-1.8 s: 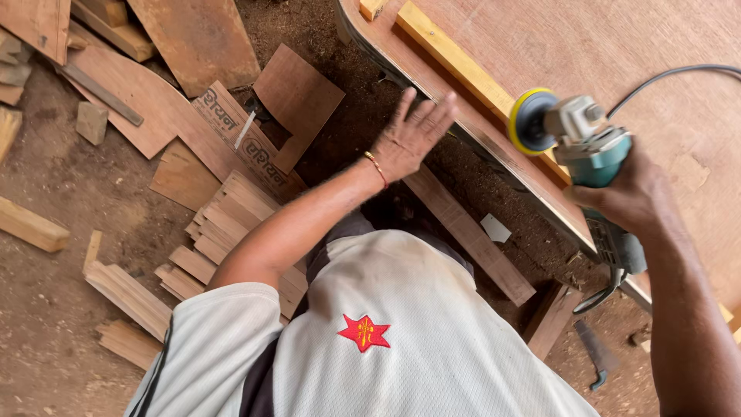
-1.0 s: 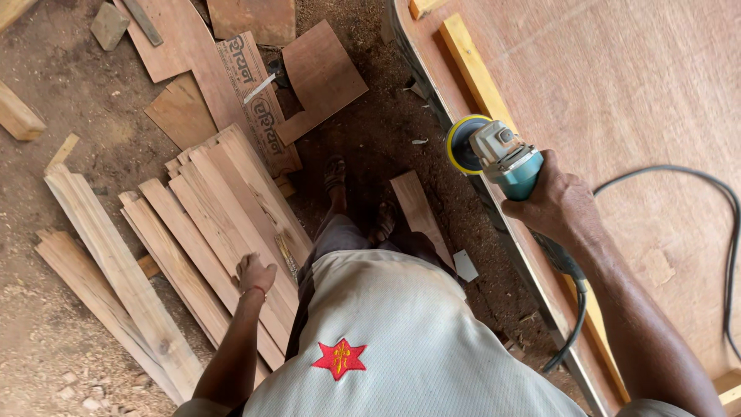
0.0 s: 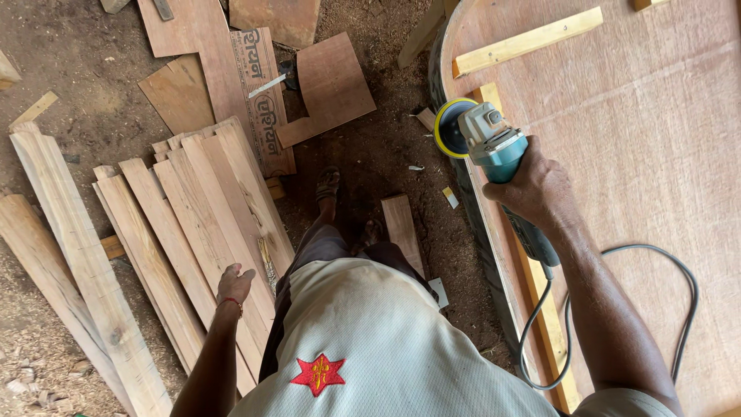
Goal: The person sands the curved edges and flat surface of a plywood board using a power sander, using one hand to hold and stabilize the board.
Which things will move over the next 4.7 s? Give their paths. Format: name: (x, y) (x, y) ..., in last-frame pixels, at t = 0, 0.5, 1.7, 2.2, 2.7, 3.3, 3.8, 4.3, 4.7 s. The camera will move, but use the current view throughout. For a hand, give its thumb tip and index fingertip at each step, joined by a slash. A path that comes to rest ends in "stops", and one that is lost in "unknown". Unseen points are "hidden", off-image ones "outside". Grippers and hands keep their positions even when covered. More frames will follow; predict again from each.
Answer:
teal power sander with yellow disc: (500, 156) (495, 106) (510, 197) (504, 189) (486, 188) (480, 135) (476, 96) (507, 40) (476, 61)
left hand: (254, 268)/(238, 261) (258, 264)/(242, 259) (263, 247)/(248, 238) (244, 231)/(228, 223) (249, 230)/(236, 222) (238, 212)/(224, 206) (236, 197)/(222, 189) (235, 193)/(222, 188) (239, 190)/(224, 184)
right hand: (490, 189)/(523, 149) (487, 139)/(516, 103) (497, 225)/(528, 190) (488, 217)/(521, 180) (469, 215)/(502, 179) (463, 166)/(498, 126) (461, 129)/(493, 89) (490, 75)/(526, 34) (464, 93)/(498, 55)

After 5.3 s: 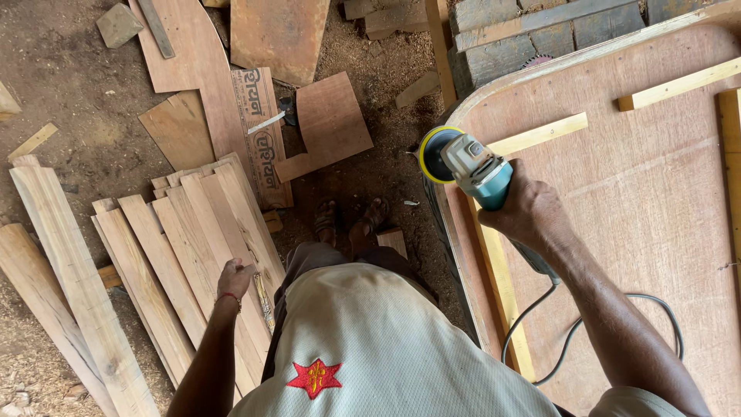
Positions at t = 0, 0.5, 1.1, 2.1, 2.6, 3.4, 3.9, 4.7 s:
teal power sander with yellow disc: (489, 183) (523, 126) (538, 107) (479, 136) (566, 100) (547, 92) (615, 60) (504, 97)
left hand: (256, 262)/(240, 256) (256, 263)/(240, 256) (257, 258)/(242, 251) (257, 265)/(241, 258) (257, 259)/(241, 252) (260, 258)/(245, 250) (256, 256)/(242, 248) (248, 249)/(234, 241)
right hand: (486, 212)/(509, 170) (513, 158)/(549, 120) (522, 143)/(558, 104) (481, 169)/(505, 133) (541, 135)/(582, 95) (530, 131)/(563, 93) (584, 101)/(623, 69) (488, 136)/(522, 103)

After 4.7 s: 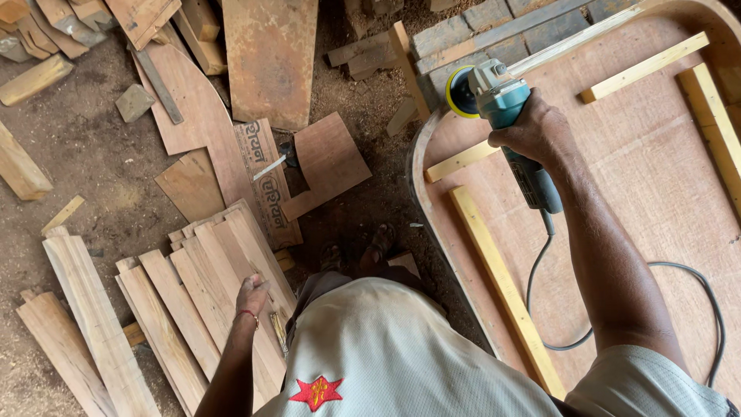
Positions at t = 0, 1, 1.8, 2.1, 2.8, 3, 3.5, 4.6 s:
teal power sander with yellow disc: (505, 104) (491, 167) (514, 252) (499, 216) (491, 123) (504, 107) (477, 179) (557, 235)
left hand: (273, 275)/(258, 269) (269, 280)/(253, 272) (276, 269)/(263, 258) (271, 276)/(258, 266) (280, 272)/(268, 263) (290, 244)/(278, 232) (300, 229)/(291, 218) (452, 77)/(448, 70)
right hand: (495, 142)/(523, 108) (482, 201)/(510, 158) (500, 281)/(528, 252) (492, 247)/(519, 212) (481, 158)/(507, 123) (491, 142)/(517, 109) (474, 211)/(494, 178) (529, 251)/(572, 232)

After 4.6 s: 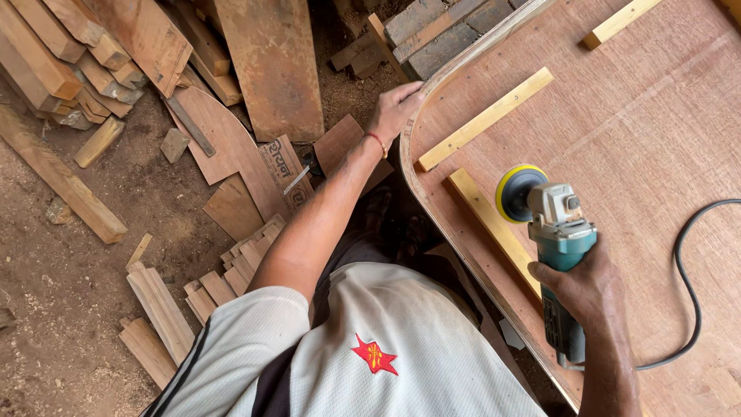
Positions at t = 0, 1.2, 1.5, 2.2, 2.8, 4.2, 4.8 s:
teal power sander with yellow disc: (563, 244) (507, 151) (493, 161) (611, 90) (531, 87) outside outside
left hand: (420, 95)/(418, 85) (415, 204)/(409, 151) (415, 200)/(413, 150) (435, 142)/(433, 104) (431, 113)/(431, 92) (511, 75)/(511, 49) (517, 67)/(520, 40)
right hand: (534, 268)/(580, 238) (485, 182)/(523, 149) (477, 191)/(510, 157) (567, 122)/(629, 88) (517, 119)/(554, 79) (660, 5)/outside outside

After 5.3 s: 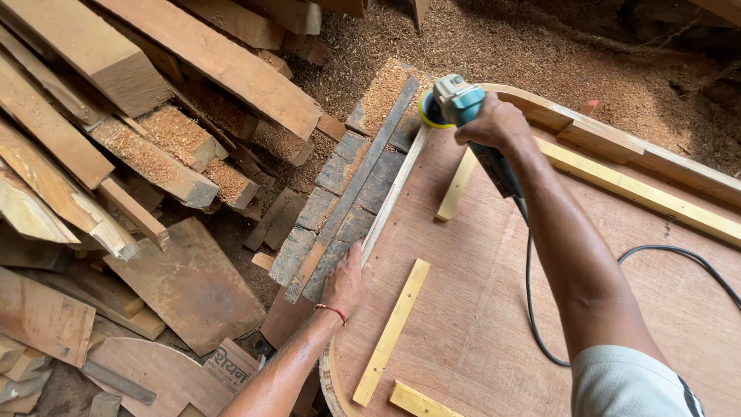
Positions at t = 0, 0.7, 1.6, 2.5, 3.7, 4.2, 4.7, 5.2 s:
teal power sander with yellow disc: (465, 105) (493, 91) (473, 107) (487, 89) (549, 102) (543, 104) (553, 106) (547, 98)
right hand: (465, 140)/(486, 107) (481, 127)/(514, 96) (473, 143)/(497, 107) (478, 123)/(509, 89) (531, 133)/(573, 111) (517, 138)/(545, 123) (530, 138)/(568, 126) (523, 132)/(560, 117)

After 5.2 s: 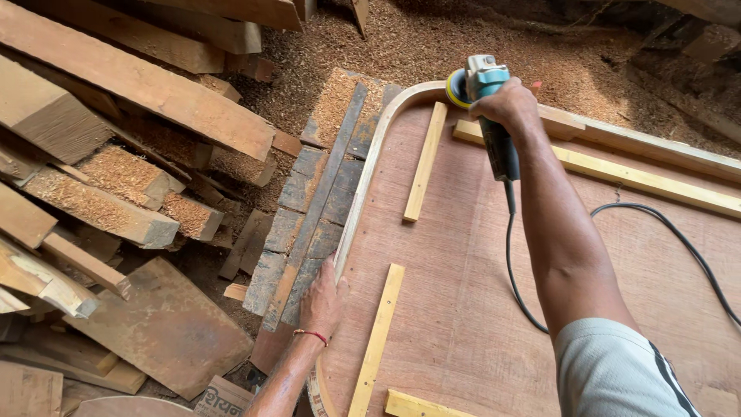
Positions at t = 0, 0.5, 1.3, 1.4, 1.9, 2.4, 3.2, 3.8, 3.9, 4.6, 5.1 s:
teal power sander with yellow disc: (489, 83) (585, 114) (497, 82) (516, 88) (537, 95) (470, 81) (502, 85) (441, 90) (430, 96) (385, 156) (346, 238)
left hand: (343, 280)/(330, 257) (341, 279)/(326, 255) (343, 279)/(329, 258) (342, 279)/(328, 258) (341, 277)/(327, 255) (342, 279)/(330, 255) (342, 279)/(329, 253) (341, 280)/(332, 253) (341, 280)/(331, 253) (330, 272)/(317, 248) (203, 299)/(206, 278)
right hand: (473, 119)/(505, 98) (556, 140)/(584, 128) (480, 115)/(510, 95) (498, 122)/(530, 105) (517, 129)/(544, 116) (456, 116)/(488, 92) (481, 115)/(508, 102) (435, 126)/(464, 95) (426, 133)/(449, 104) (390, 192)/(398, 151) (365, 269)/(366, 233)

